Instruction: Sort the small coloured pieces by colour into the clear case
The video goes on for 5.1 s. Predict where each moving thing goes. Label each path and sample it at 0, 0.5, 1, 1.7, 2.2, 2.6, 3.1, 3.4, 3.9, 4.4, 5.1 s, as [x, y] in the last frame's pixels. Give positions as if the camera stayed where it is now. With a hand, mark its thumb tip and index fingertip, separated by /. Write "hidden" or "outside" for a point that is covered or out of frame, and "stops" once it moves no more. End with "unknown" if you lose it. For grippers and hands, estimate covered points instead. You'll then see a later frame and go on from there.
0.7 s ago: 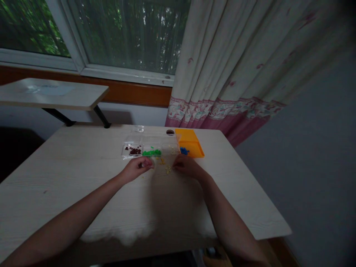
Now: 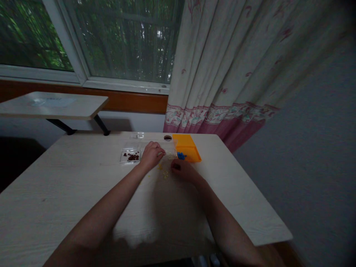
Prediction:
left hand: [165, 154]/[164, 154] [160, 159]/[162, 158] [161, 163]/[161, 165] [162, 164]/[161, 165] [161, 165]/[161, 165] [162, 165]/[162, 165] [160, 166]/[160, 164] [160, 165]/[160, 164] [158, 164]/[158, 165] [162, 165]/[160, 166] [163, 163]/[161, 163]
right hand: [173, 170]/[172, 170] [172, 170]/[171, 169] [172, 170]/[171, 170] [172, 170]/[171, 170] [172, 169]/[171, 169] [170, 168]/[170, 168] [171, 168]/[171, 168] [171, 168]/[171, 168] [171, 168]/[172, 168] [171, 166]/[171, 166] [177, 154]/[176, 155]

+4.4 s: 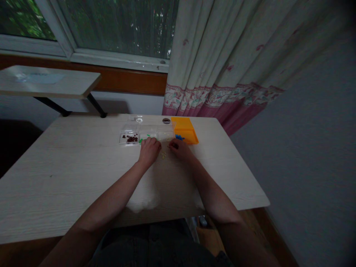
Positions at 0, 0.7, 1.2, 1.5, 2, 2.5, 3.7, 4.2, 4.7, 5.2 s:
small yellow piece: hidden [162, 144] [160, 142] [161, 143] [160, 143] [173, 136] hidden hidden hidden hidden
small yellow piece: hidden hidden hidden hidden hidden hidden hidden [162, 153] [159, 142] [159, 144]
left hand: [160, 146]/[159, 147] [161, 145]/[160, 145] [158, 141]/[157, 143] [159, 142]/[158, 145] [159, 142]/[158, 146] [159, 143]/[161, 146] [162, 155]/[163, 154] [162, 153]/[162, 153] [158, 144]/[158, 146] [158, 144]/[157, 147]
right hand: [169, 147]/[169, 147] [175, 137]/[174, 137] [162, 147]/[160, 142] [162, 147]/[160, 144] [162, 148]/[160, 145] [175, 136]/[175, 136] [175, 136]/[174, 135] [175, 136]/[174, 135] [163, 147]/[161, 143] [161, 148]/[160, 146]

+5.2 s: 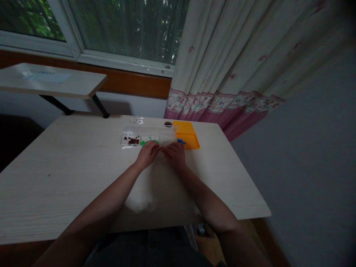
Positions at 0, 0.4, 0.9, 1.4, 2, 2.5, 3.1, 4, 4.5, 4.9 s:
small yellow piece: [161, 148] [160, 148] [175, 141] hidden hidden hidden hidden hidden hidden hidden
small yellow piece: hidden hidden hidden hidden hidden [165, 160] [164, 157] [160, 146] stops
left hand: [160, 147]/[159, 150] [160, 148]/[158, 151] [160, 148]/[161, 150] [162, 152]/[162, 153] [166, 165]/[166, 161] [165, 160]/[164, 158] [164, 158]/[163, 158] [158, 145]/[157, 147] stops
right hand: [163, 151]/[161, 149] [162, 152]/[162, 151] [177, 140]/[177, 141] [177, 140]/[177, 137] [177, 140]/[176, 140] [176, 140]/[175, 140] [176, 140]/[175, 140] [163, 151]/[162, 146] stops

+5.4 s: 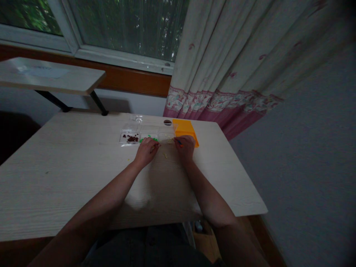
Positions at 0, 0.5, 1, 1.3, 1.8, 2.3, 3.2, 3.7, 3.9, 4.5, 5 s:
small yellow piece: hidden hidden hidden hidden [165, 156] [164, 157] [160, 146] [159, 146] [163, 146] [172, 140] hidden
left hand: [159, 145]/[159, 146] [159, 146]/[160, 146] [159, 147]/[161, 147] [164, 157]/[166, 152] [164, 157]/[166, 155] [164, 156]/[163, 155] [159, 145]/[157, 147] [158, 145]/[158, 148] [157, 144]/[159, 147] [160, 146]/[162, 147] [161, 148]/[163, 148]
right hand: [175, 139]/[175, 139] [177, 139]/[177, 139] [177, 139]/[176, 140] [177, 139]/[176, 140] [176, 139]/[175, 140] [176, 139]/[176, 140] [162, 148]/[161, 147] [162, 149]/[160, 149] [164, 147]/[163, 147] [174, 140]/[174, 140] [176, 139]/[175, 140]

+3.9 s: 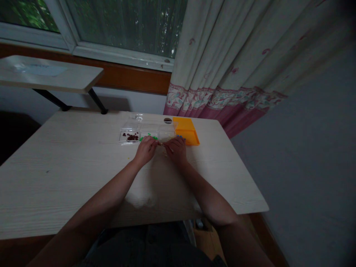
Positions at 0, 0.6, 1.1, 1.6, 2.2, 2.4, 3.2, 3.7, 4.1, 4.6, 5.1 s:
small yellow piece: [163, 144] [172, 138] hidden hidden hidden hidden hidden hidden hidden hidden hidden
small yellow piece: hidden hidden hidden hidden [166, 155] [165, 156] [163, 147] [162, 143] [161, 145] [175, 137] hidden
left hand: [157, 142]/[159, 145] [160, 145]/[162, 146] [161, 146]/[163, 147] [163, 152]/[165, 149] [164, 157]/[166, 155] [165, 157]/[166, 157] [163, 149]/[162, 148] [160, 143]/[160, 146] [160, 143]/[159, 147] [159, 143]/[161, 146] [162, 148]/[163, 147]
right hand: [164, 145]/[163, 145] [175, 138]/[174, 138] [176, 137]/[175, 138] [176, 137]/[175, 138] [176, 138]/[175, 138] [176, 138]/[175, 138] [171, 140]/[170, 139] [165, 147]/[162, 143] [164, 147]/[162, 145] [178, 136]/[177, 136] [178, 135]/[176, 136]

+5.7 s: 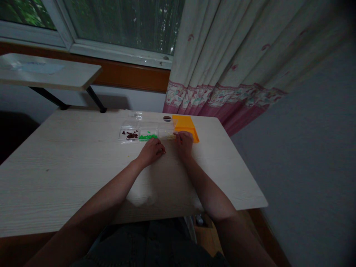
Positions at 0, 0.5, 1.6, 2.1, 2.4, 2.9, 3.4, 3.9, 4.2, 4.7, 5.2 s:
small yellow piece: [165, 152] [160, 140] [173, 135] hidden hidden hidden hidden hidden hidden hidden hidden
left hand: [165, 152]/[164, 152] [159, 140]/[158, 143] stops
right hand: [177, 133]/[175, 134] [164, 145]/[161, 141] [176, 135]/[175, 134] [189, 131]/[187, 127] unknown

